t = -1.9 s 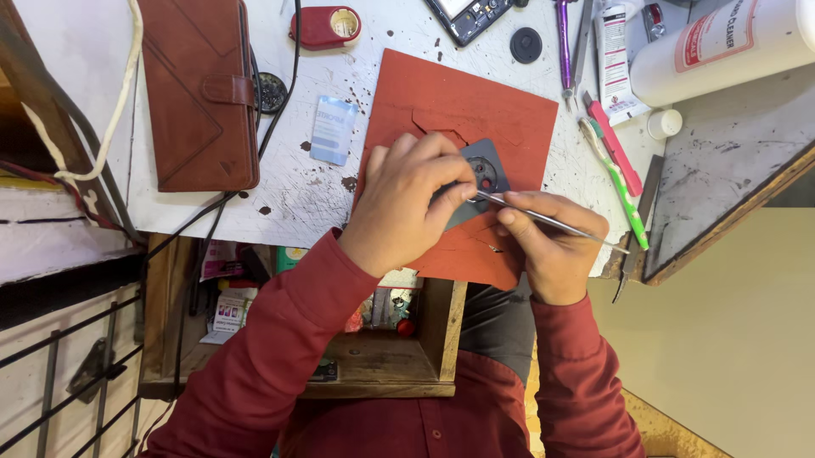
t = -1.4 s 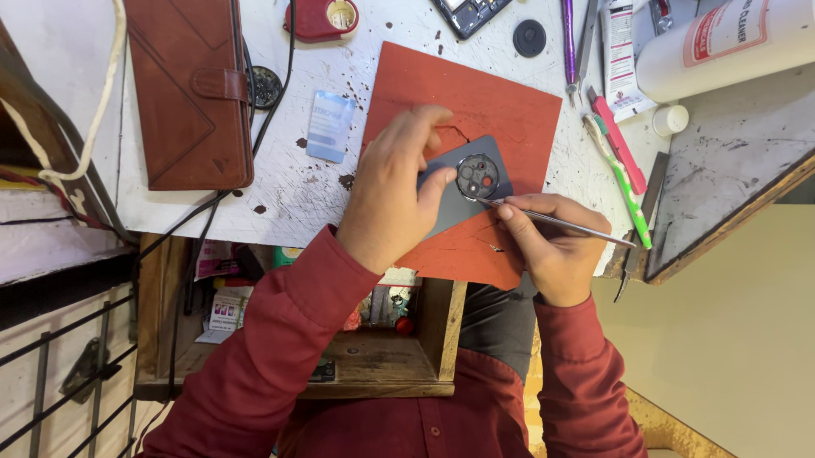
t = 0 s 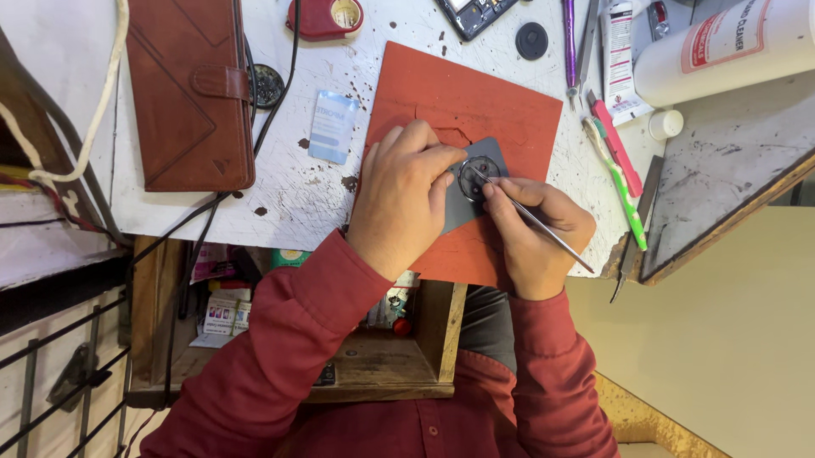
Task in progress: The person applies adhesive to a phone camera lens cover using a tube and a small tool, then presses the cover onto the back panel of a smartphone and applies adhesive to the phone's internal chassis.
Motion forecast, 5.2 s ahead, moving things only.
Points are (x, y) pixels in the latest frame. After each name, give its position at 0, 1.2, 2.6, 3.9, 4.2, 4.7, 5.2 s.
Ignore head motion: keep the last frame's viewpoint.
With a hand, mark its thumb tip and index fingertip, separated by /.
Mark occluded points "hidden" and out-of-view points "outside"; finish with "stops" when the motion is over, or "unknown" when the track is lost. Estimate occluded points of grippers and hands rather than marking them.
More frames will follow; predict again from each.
metal tweezers: (537, 224) (526, 221) (574, 225) (542, 217) (541, 216) (540, 216) (552, 216)
left hand: (444, 177)/(462, 159) (445, 175)/(460, 154) (445, 186)/(489, 160) (446, 170)/(480, 141) (444, 171)/(480, 140) (443, 172)/(479, 141) (442, 181)/(488, 150)
right hand: (492, 193)/(500, 187) (486, 185)/(497, 183) (547, 175)/(547, 184) (500, 174)/(503, 177) (497, 174)/(502, 175) (495, 176)/(500, 177) (514, 174)/(514, 187)

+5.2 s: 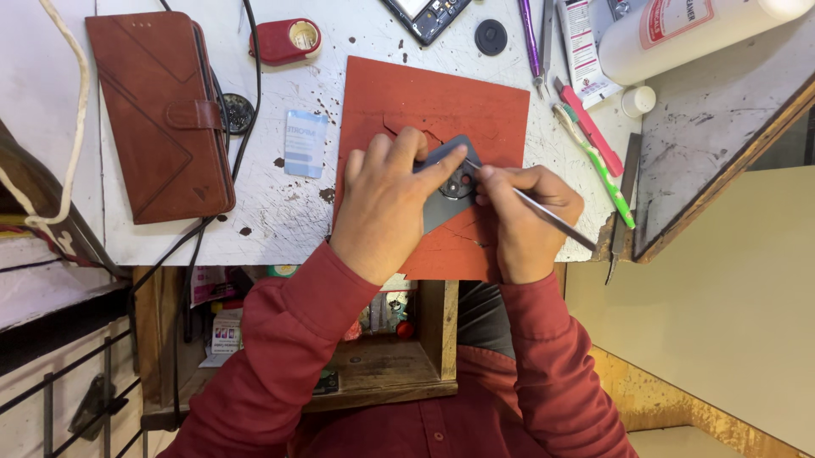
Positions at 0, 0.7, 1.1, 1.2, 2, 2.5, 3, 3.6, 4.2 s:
metal tweezers: (532, 206) (524, 205) (515, 207) (527, 202) (520, 186) (478, 219) (477, 232) (478, 227) (484, 235)
left hand: (422, 185)/(462, 151) (432, 179)/(449, 147) (428, 178)/(452, 140) (424, 182)/(451, 159) (404, 151)/(411, 136) (423, 159)/(422, 143) (404, 158)/(418, 136) (408, 160)/(419, 138) (410, 161)/(421, 137)
right hand: (491, 170)/(492, 183) (481, 173)/(484, 173) (467, 182)/(470, 180) (480, 179)/(484, 185) (505, 194)/(495, 199) (468, 215)/(467, 183) (454, 230)/(464, 189) (448, 240)/(476, 191) (449, 242)/(475, 198)

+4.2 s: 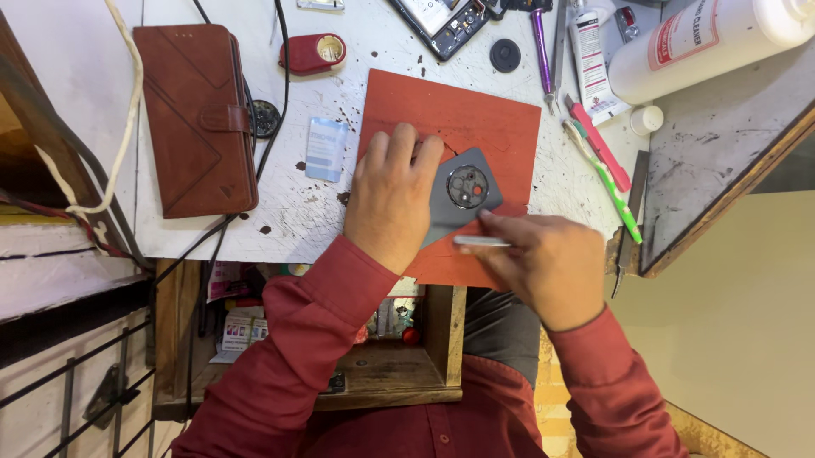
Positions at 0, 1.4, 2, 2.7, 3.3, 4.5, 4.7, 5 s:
grey phone back panel: (448, 200) (450, 198) (452, 196) (451, 196) (453, 195) (452, 197) (452, 199) (466, 193)
metal tweezers: (490, 242) (471, 224) (488, 233) (469, 224) (474, 223) (461, 243) (555, 202) (613, 244)
left hand: (422, 170)/(433, 148) (427, 173)/(434, 153) (425, 171)/(435, 146) (425, 173)/(431, 151) (428, 173)/(435, 149) (428, 171)/(435, 144) (420, 168)/(432, 145) (475, 233)/(455, 157)
right hand: (457, 248)/(483, 206) (442, 248)/(470, 175) (456, 247)/(483, 180) (438, 250)/(463, 178) (438, 244)/(485, 161) (435, 259)/(458, 186) (526, 195)/(561, 156) (601, 224)/(607, 261)

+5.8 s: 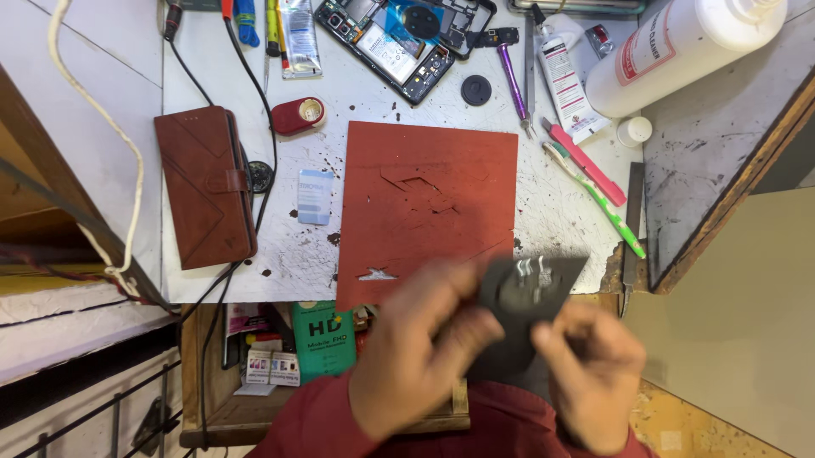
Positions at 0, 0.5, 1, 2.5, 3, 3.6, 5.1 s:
grey phone back panel: (522, 312) (445, 245) (445, 245) (429, 225) stops
metal tweezers: hidden hidden (595, 234) (467, 277) (464, 270) stops
left hand: (494, 319)/(489, 280) (402, 168)/(393, 159) (415, 190)/(410, 177) (407, 264)/(390, 201) (405, 263)/(389, 203) (404, 264)/(388, 203) (395, 260)/(377, 219)
right hand: (550, 330)/(554, 311) (490, 199)/(493, 196) (551, 239)/(540, 241) (439, 254)/(446, 255) (437, 248)/(445, 250) stops

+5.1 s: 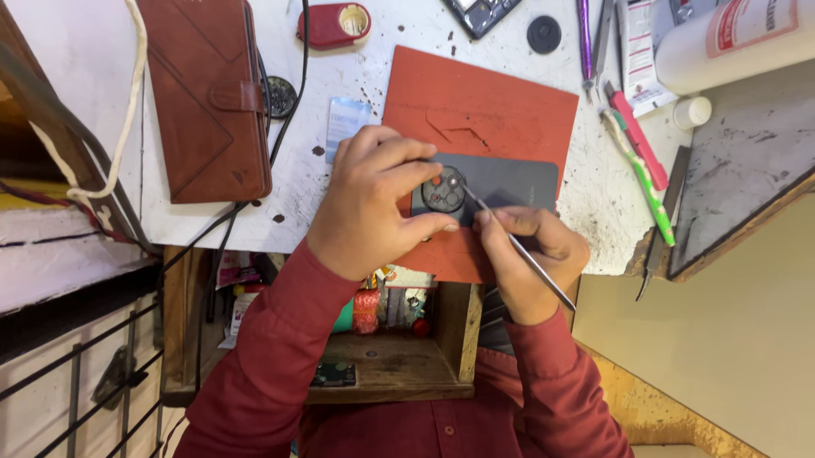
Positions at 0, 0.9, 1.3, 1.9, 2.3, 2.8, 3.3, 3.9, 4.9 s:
metal tweezers: (518, 248) (517, 246) (523, 247) (514, 238) (519, 241) (525, 246) (521, 238) (521, 237) (534, 265)
left hand: (447, 226)/(435, 174) (421, 162)/(416, 159) (425, 168)/(431, 156) (427, 169)/(432, 159) (427, 171)/(433, 158) (427, 170)/(433, 160) (426, 168)/(432, 159) (423, 165)/(428, 155) (424, 166)/(415, 183)
right hand: (488, 215)/(496, 223) (487, 215)/(496, 219) (494, 218)/(499, 224) (482, 212)/(490, 212) (487, 211)/(491, 215) (490, 215)/(496, 222) (490, 210)/(493, 216) (487, 212)/(495, 214) (500, 242)/(520, 249)

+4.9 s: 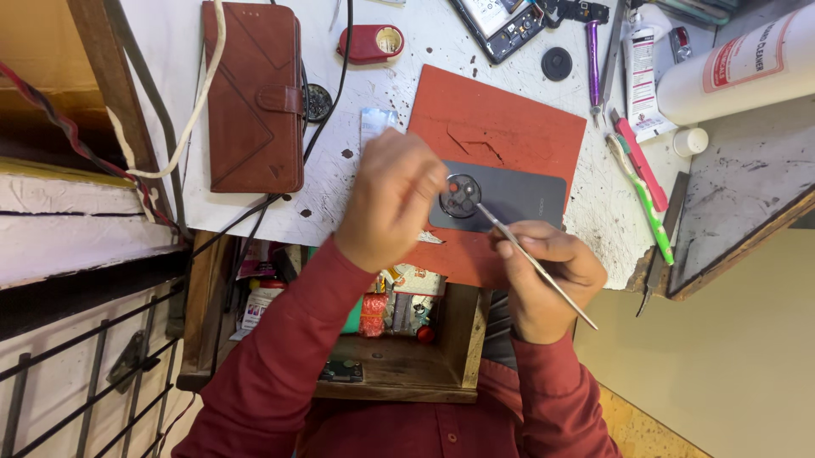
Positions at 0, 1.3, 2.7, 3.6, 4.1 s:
grey phone back panel: (497, 200) (497, 200) (494, 192) (477, 192) (485, 187)
metal tweezers: (536, 265) (532, 283) (504, 230) (532, 194) (516, 225)
left hand: (440, 170)/(431, 185) (460, 226)/(464, 230) (436, 182)/(441, 171) stops
right hand: (506, 244)/(524, 250) (488, 264)/(507, 257) (478, 205)/(488, 209) (481, 202)/(487, 211) (468, 201)/(476, 204)

